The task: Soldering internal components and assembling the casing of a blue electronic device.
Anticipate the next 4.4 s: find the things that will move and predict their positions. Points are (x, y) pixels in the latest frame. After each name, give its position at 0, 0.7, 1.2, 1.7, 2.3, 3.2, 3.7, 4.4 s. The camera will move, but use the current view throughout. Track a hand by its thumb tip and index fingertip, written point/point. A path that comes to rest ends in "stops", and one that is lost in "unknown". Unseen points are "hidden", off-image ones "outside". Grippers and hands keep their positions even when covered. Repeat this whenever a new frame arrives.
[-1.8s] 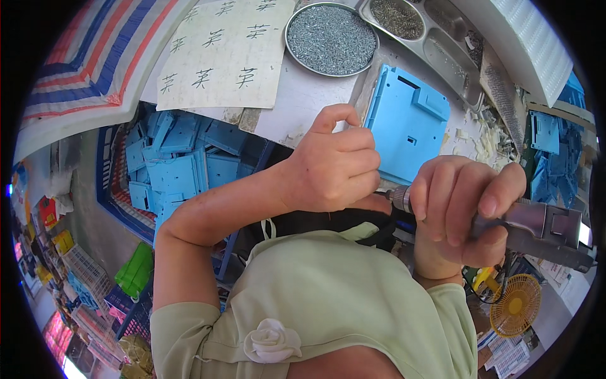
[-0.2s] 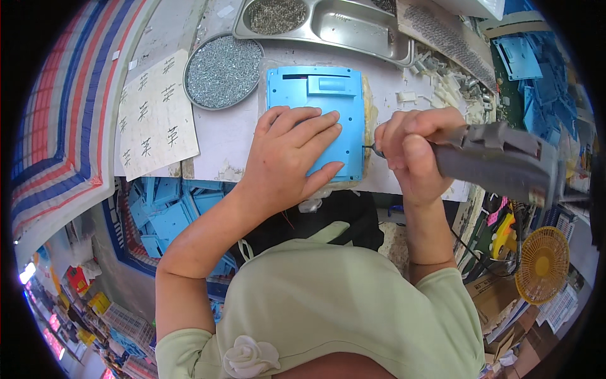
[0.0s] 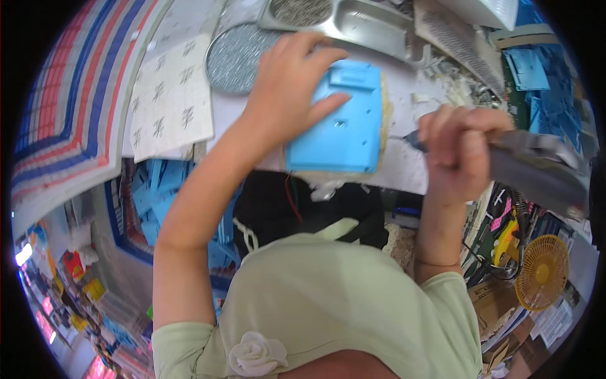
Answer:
grey electric screwdriver: (509, 163) (495, 135) (491, 181) (481, 161) (474, 163) (531, 96) (537, 89) (546, 71)
left hand: (344, 85)/(348, 55) (195, 211)/(189, 197) (313, 212)/(321, 200) (290, 204)/(293, 197) (312, 211)/(319, 205) (259, 94)/(243, 95) outside unknown
right hand: (471, 139)/(469, 114) (534, 128)/(519, 98) (529, 177)/(522, 148) (521, 150)/(508, 121) (511, 149)/(494, 120) (501, 88)/(495, 55) (506, 76)/(509, 58) (518, 60)/(554, 71)

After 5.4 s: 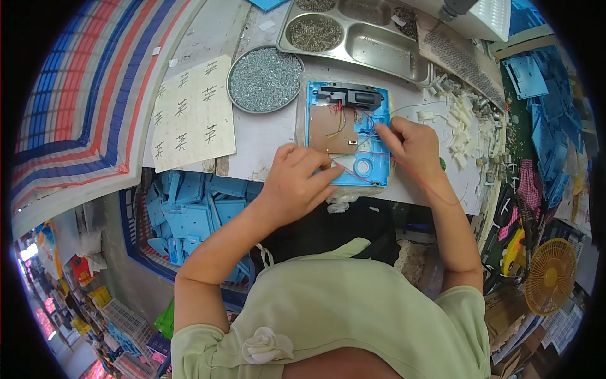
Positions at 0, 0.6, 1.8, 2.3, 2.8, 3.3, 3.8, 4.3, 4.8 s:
open blue casing with circuit board: (347, 134) (347, 135) (343, 136) (346, 139) (349, 145) (347, 138) (347, 136) (348, 137) (357, 120)
small round black speaker: hidden hidden hidden hidden hidden outside (361, 163) (363, 165) (369, 159)
left hand: (331, 192)/(338, 172) (356, 190)/(363, 168) (309, 194)/(310, 183) (310, 197)/(310, 187) (313, 203)/(313, 193) (313, 198)/(311, 188) (309, 197)/(312, 184) (310, 197)/(311, 185) (319, 118)/(319, 107)
right hand: (375, 130)/(395, 141) (396, 187)/(392, 125) (360, 182)/(360, 169) (509, 43)/(508, 35) unknown

